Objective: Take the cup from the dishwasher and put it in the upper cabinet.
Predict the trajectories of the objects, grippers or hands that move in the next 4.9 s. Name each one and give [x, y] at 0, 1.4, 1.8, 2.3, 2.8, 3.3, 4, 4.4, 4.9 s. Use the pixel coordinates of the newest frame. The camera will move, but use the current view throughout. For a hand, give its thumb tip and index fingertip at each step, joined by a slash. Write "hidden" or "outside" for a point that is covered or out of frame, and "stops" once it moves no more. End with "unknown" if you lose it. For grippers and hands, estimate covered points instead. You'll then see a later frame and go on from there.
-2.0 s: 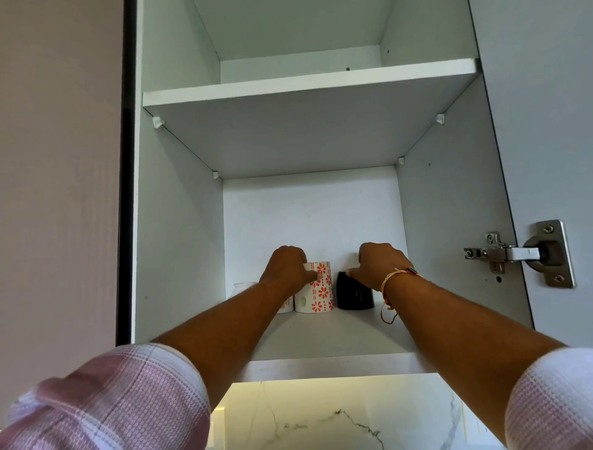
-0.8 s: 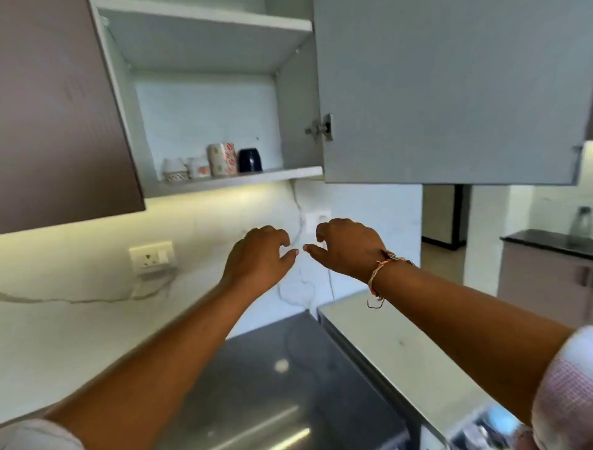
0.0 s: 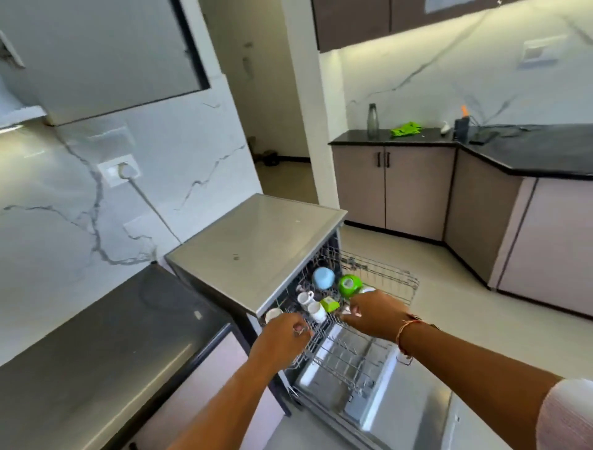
large cream patterned mug: [273, 315] [286, 314] [288, 316] [302, 322] [298, 332] [80, 327] outside outside outside
small white cup with floral band: [317, 312] [314, 307] [314, 308] [333, 313] [346, 329] [157, 295] outside outside outside
left hand: [312, 331]/[304, 333] [292, 317]/[278, 311] [294, 315]/[278, 309] [315, 328]/[293, 314] [317, 342]/[282, 312] [120, 334]/[43, 310] outside outside outside
right hand: [338, 315]/[352, 314] [318, 316]/[318, 298] [319, 310]/[316, 300] [330, 323]/[334, 300] [340, 346]/[341, 310] [146, 323]/[160, 271] outside outside outside

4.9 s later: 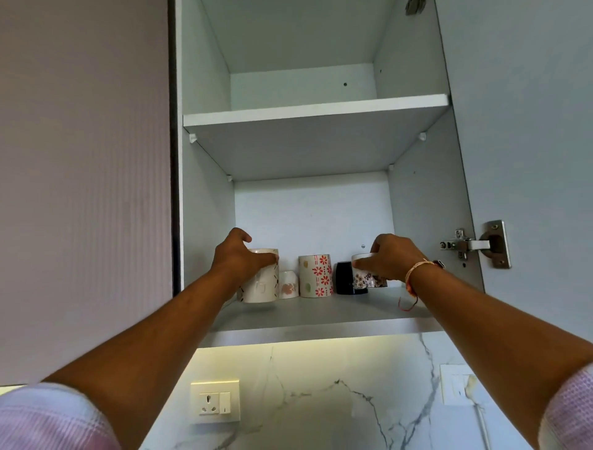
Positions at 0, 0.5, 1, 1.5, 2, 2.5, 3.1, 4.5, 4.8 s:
large cream patterned mug: [260, 276] [255, 283] [257, 284] [247, 287] stops
small white cup with floral band: [367, 271] [348, 282] stops
left hand: [277, 251]/[251, 238] [273, 265]/[248, 253] [270, 266]/[249, 259] [291, 261]/[275, 246] [361, 423]/[350, 398] unknown
right hand: [353, 259]/[372, 258] [335, 275]/[352, 264] [334, 277]/[346, 266] [343, 246]/[362, 246] [392, 401]/[422, 380] unknown

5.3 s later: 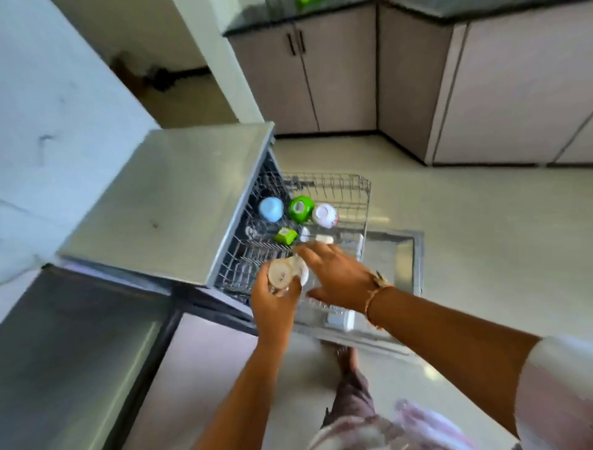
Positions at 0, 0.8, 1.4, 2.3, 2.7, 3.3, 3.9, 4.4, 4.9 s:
small white cup with blue print: [286, 273] hidden hidden outside outside outside outside stops

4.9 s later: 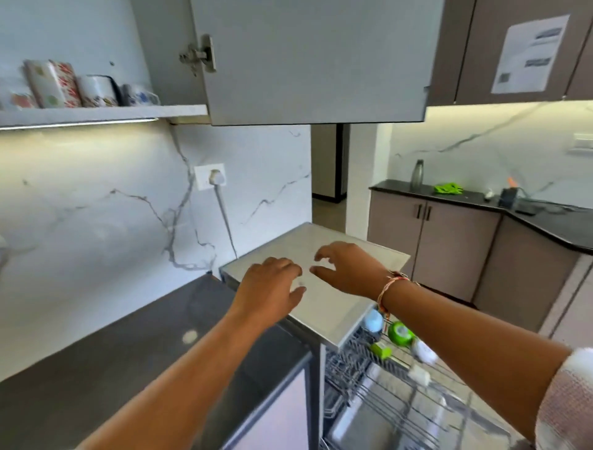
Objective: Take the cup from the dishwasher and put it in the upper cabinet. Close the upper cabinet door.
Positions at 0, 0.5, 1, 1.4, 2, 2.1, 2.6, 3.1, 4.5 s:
cabinet door with taped drawing: [317, 56] [317, 56] outside outside outside outside outside outside outside
left hand: [307, 284]/[302, 268] [407, 257]/[393, 221] [407, 159]/[409, 87] [293, 157]/[299, 36] outside outside outside outside outside
right hand: [310, 267]/[315, 257] [490, 138]/[456, 148] [458, 67]/[432, 76] [320, 101]/[294, 73] outside outside outside outside outside

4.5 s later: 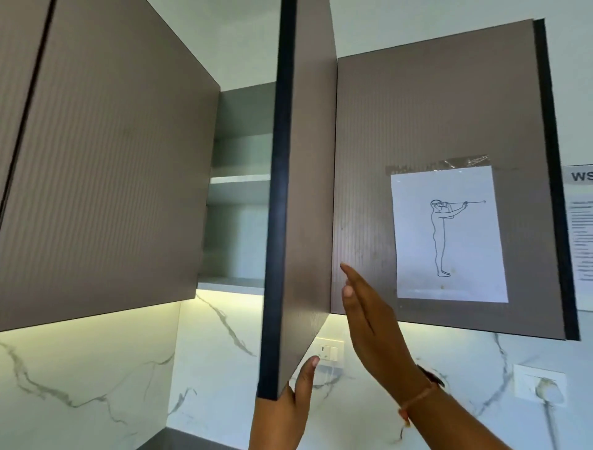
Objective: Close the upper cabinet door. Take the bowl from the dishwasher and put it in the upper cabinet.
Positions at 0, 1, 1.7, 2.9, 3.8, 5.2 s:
plain brown ribbed cabinet door: [301, 181] [413, 174] [435, 200] stops
left hand: [314, 359]/[296, 345] [430, 335]/[413, 288] [454, 385]/[433, 340] unknown
right hand: [342, 288]/[339, 264] [486, 345]/[510, 289] [503, 421]/[517, 362] unknown

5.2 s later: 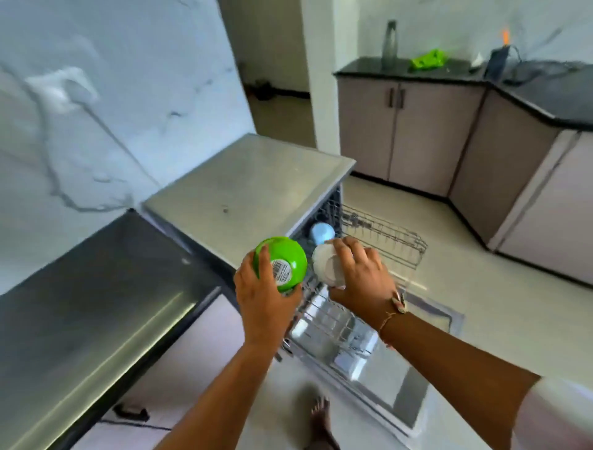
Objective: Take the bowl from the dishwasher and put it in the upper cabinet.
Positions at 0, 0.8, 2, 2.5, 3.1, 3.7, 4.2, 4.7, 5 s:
round green bowl: [280, 264] hidden outside outside outside outside outside hidden hidden
round white bowl: [330, 264] hidden outside outside outside hidden hidden hidden hidden

